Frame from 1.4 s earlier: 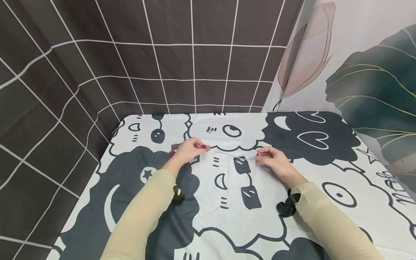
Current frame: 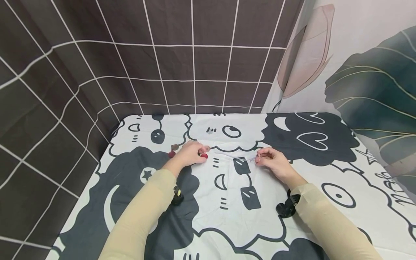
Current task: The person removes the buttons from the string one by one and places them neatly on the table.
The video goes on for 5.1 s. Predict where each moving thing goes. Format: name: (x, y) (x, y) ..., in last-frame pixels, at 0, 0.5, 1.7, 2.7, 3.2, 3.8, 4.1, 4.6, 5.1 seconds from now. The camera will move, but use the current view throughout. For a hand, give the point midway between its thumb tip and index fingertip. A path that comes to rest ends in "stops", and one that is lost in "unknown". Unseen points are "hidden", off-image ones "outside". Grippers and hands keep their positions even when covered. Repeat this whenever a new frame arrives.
thin pale string: (246, 158) (246, 159) (243, 158) (245, 158) (248, 157) (251, 156) (252, 156) stops
left hand: (207, 157) (210, 153) (224, 147) (234, 145) (242, 148) (251, 150) (254, 152) (257, 153) (259, 154)

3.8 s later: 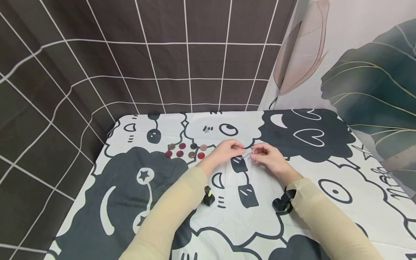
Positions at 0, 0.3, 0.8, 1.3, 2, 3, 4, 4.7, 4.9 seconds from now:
thin pale string: (248, 155) (249, 155) (251, 154) (252, 154) (251, 153) (254, 156) stops
small translucent button: hidden hidden (252, 152) (253, 152) (250, 152) (236, 150) (224, 150) (217, 146) (214, 143)
left hand: (247, 149) (251, 150) (254, 151) (256, 152) (253, 150) (241, 146) (230, 143) (222, 140) (219, 140)

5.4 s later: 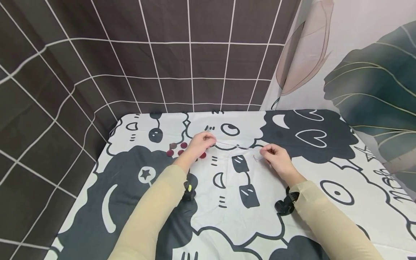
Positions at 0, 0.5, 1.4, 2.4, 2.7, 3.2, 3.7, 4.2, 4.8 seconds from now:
small translucent button: (214, 142) (209, 142) (198, 140) (192, 140) (188, 142) (182, 143) (176, 146) (168, 149) (168, 155)
left hand: (218, 139) (213, 139) (202, 137) (195, 138) (191, 140) (185, 141) (179, 143) (171, 147) (170, 156)

